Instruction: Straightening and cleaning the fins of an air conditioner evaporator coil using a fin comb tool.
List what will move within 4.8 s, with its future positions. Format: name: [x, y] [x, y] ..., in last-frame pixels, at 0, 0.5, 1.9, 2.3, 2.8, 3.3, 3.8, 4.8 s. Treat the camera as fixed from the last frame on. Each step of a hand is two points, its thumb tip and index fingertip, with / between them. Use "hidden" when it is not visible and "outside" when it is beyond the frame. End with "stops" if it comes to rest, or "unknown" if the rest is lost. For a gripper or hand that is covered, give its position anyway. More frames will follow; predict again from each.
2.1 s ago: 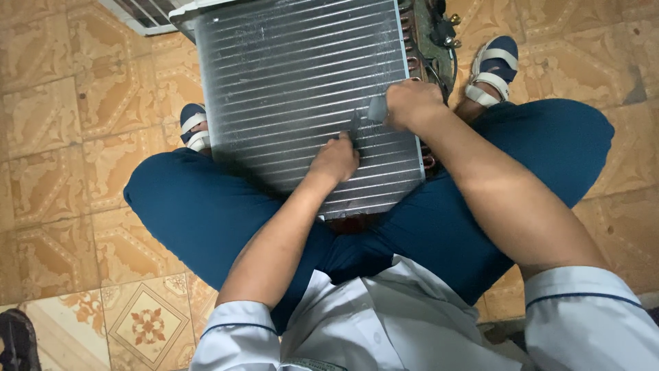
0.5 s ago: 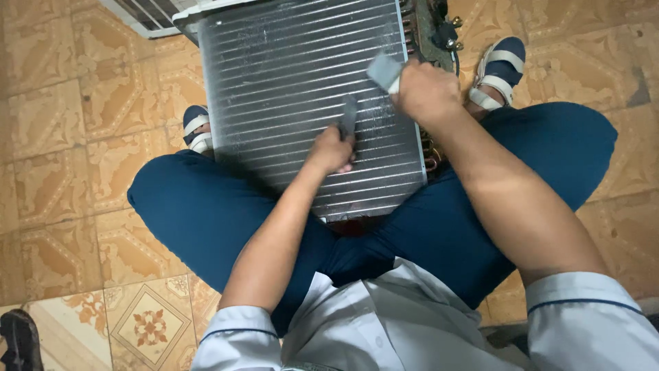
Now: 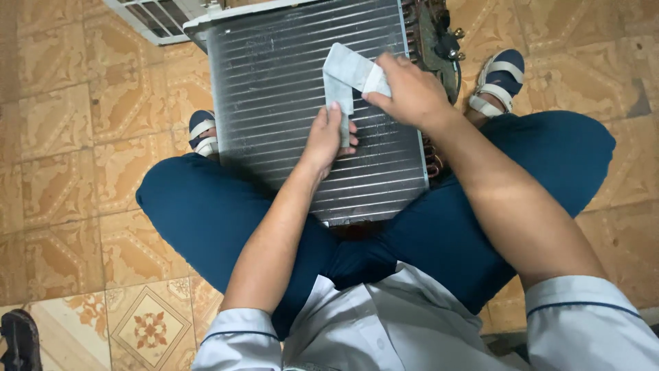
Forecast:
plain gray flat fin comb blade: [339, 106] [331, 94] [355, 102] [359, 110] [351, 113] [354, 115] [350, 102] [365, 131]
gray fin comb blade with white band: [362, 74] [363, 91] [384, 122] [390, 123] [385, 124] [388, 126] [380, 122] [390, 118]
left hand: [332, 104]/[345, 111] [332, 99]/[342, 104] [353, 111]/[363, 113] [357, 112]/[347, 96] [352, 112]/[354, 109] [356, 113]/[358, 109] [352, 108]/[356, 102] [362, 150]/[361, 138]
right hand: [372, 94]/[382, 66] [364, 109]/[367, 77] [374, 101]/[370, 85] [376, 104]/[373, 91] [369, 111]/[362, 89] [371, 114]/[374, 106] [370, 110]/[370, 97] [409, 120]/[410, 125]

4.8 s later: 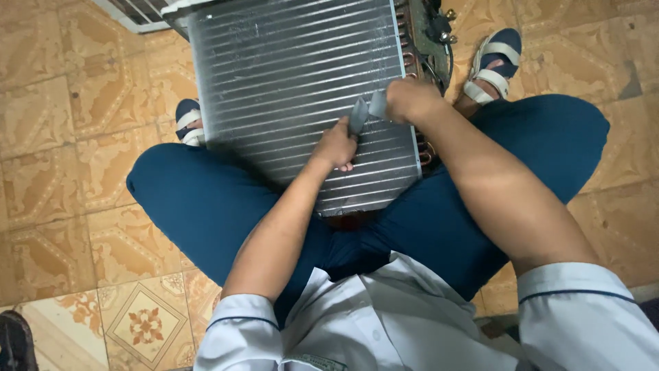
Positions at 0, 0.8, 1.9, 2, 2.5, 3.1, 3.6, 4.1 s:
right hand: [400, 106]/[401, 112] [396, 106]/[400, 113] [394, 110]/[395, 115] [394, 109]/[393, 114] [392, 106]/[392, 115] [391, 114]/[388, 120] [388, 127]/[392, 128] [399, 116]/[400, 123]

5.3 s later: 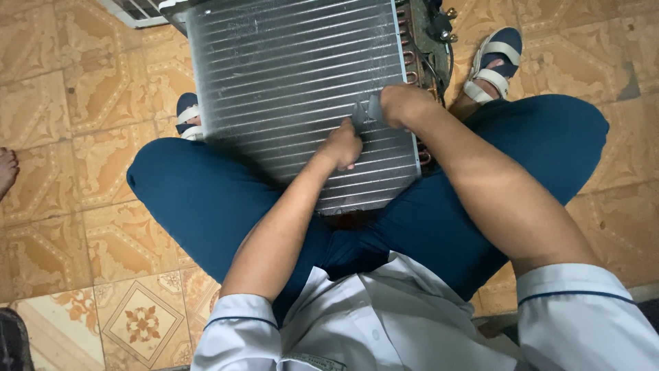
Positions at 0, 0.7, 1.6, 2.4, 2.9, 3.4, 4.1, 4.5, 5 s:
left hand: [351, 141]/[349, 134] [354, 141]/[350, 128] [356, 141]/[351, 129] [355, 141]/[353, 132] [357, 145]/[352, 139] [360, 146]/[360, 143] [359, 143]/[358, 131] [356, 142]/[351, 128] [354, 144]/[350, 132]

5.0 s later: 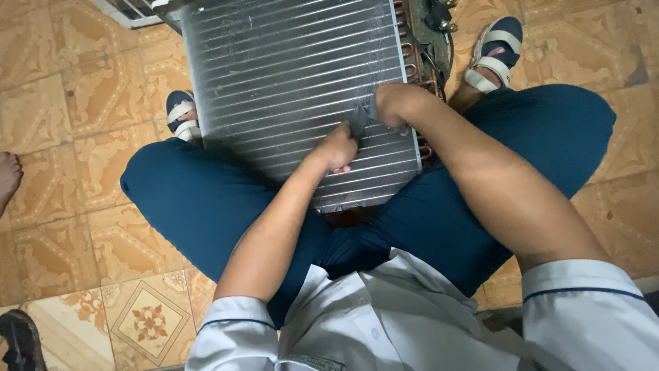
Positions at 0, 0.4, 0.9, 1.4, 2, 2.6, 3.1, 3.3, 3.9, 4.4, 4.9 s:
left hand: [353, 143]/[349, 130] [352, 142]/[349, 131] [351, 143]/[354, 137] [352, 142]/[352, 131] [349, 141]/[349, 128] [352, 142]/[355, 139] [353, 144]/[349, 132] [354, 144]/[349, 131] [358, 149]/[351, 132] [359, 149]/[353, 134] [360, 150]/[357, 141]

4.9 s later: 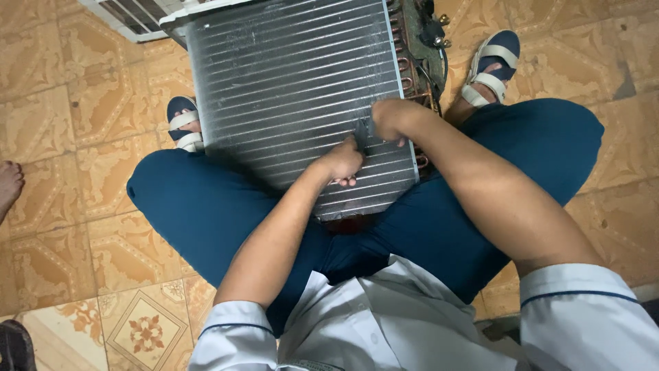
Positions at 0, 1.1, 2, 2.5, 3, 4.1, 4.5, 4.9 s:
left hand: [359, 157]/[356, 149] [359, 157]/[356, 146] [356, 148]/[350, 135] [354, 149]/[351, 139] [354, 149]/[352, 138] [354, 148]/[353, 132] [352, 149]/[354, 140] [352, 151]/[353, 141]

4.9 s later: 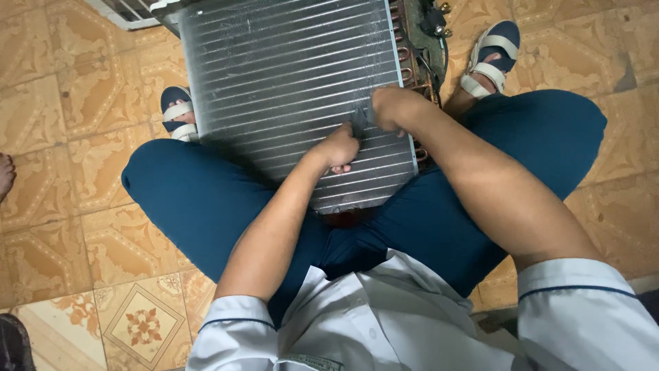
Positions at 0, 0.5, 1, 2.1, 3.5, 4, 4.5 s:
gray fin comb blade with white band: [372, 111] [371, 111] [373, 109] [372, 114] [368, 104] [383, 92] [380, 99]
left hand: [350, 145]/[351, 135] [354, 145]/[353, 132] [354, 141]/[350, 129] [353, 145]/[351, 130] [347, 135]/[341, 124] [334, 139]/[335, 122] [337, 138]/[338, 123]
right hand: [389, 120]/[390, 125] [383, 119]/[389, 130] [389, 118]/[392, 125] [391, 127]/[394, 130] [393, 114]/[372, 96] [403, 94]/[401, 100] [395, 104]/[397, 106]

